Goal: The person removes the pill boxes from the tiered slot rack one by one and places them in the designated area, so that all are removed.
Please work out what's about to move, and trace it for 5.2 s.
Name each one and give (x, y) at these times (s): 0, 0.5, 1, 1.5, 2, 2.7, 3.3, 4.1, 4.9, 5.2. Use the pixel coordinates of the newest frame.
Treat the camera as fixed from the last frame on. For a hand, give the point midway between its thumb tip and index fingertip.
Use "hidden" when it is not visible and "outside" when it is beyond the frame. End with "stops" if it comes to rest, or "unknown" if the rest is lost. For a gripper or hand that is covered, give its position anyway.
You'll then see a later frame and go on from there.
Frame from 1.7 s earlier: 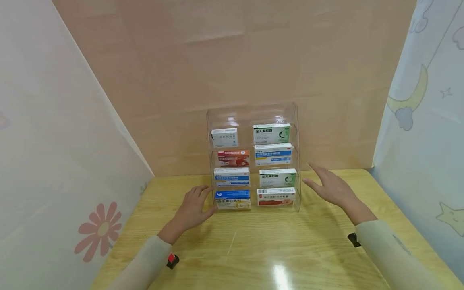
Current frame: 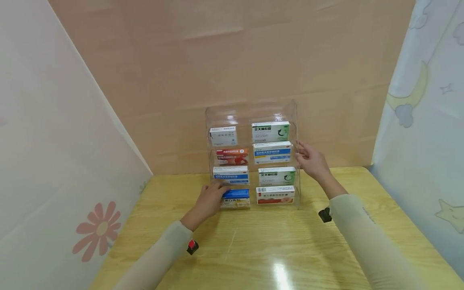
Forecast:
blue, white and yellow vitamin D box: (233, 198) (234, 196) (230, 190) (216, 194) (200, 204) (190, 205) (186, 205) (188, 200) stops
left hand: (231, 196) (233, 195) (228, 190) (212, 195) (194, 202) (185, 200) (182, 200) (184, 191) (210, 192) (226, 194)

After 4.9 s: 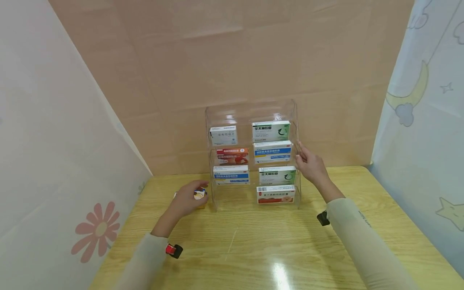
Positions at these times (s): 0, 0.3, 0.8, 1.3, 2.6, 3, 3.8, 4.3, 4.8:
red and white pill box: (276, 194) (276, 194) (276, 194) (276, 194) (274, 194) (269, 191) (235, 205) (201, 216) (179, 218)
left hand: (211, 191) (226, 193) (249, 195) (262, 193) (266, 194) (260, 192) (225, 203) (191, 213) (166, 214)

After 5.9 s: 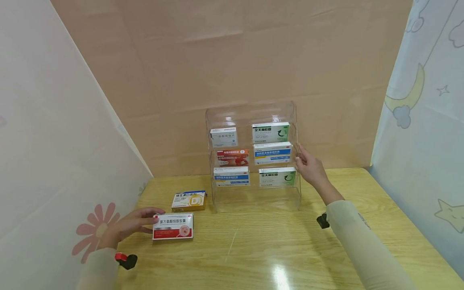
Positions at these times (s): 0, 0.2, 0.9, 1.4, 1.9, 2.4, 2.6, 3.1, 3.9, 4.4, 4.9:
red and white pill box: (173, 226) (179, 227) (186, 227) stops
left hand: (162, 219) (168, 219) (175, 221) (169, 209) (181, 195) (200, 187) (206, 184) (221, 178) (229, 174) stops

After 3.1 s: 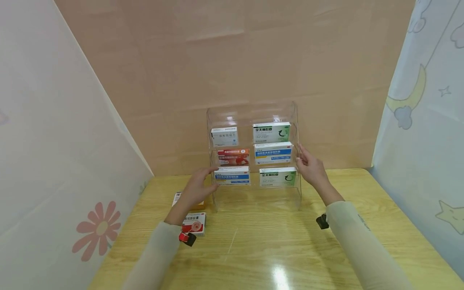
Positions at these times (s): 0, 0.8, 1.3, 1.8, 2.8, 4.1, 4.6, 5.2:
white pill box with blue stripe: (232, 176) (232, 176) (232, 176) (232, 177) (232, 170) (198, 190) (181, 193) (157, 198)
left hand: (221, 177) (229, 174) (229, 174) (230, 174) (227, 168) (192, 186) (173, 190) (150, 195)

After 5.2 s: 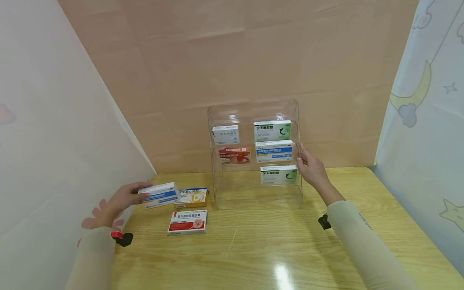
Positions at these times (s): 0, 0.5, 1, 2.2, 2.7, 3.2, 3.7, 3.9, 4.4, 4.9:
white pill box with blue stripe: (158, 195) (150, 201) (151, 204) (156, 201) stops
left hand: (152, 193) (144, 196) (144, 199) (149, 193) (165, 179) (184, 173) (210, 172) (220, 172) (239, 174) (256, 174)

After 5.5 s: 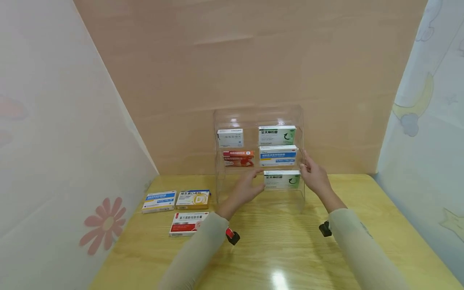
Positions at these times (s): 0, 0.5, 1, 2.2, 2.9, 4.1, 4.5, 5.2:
green and white pill box: (281, 180) (282, 179) (283, 179) (274, 175) (259, 182) (199, 211) (178, 215) (149, 220)
left hand: (269, 178) (271, 177) (274, 176) (266, 172) (249, 179) (188, 204) (167, 208) (138, 213)

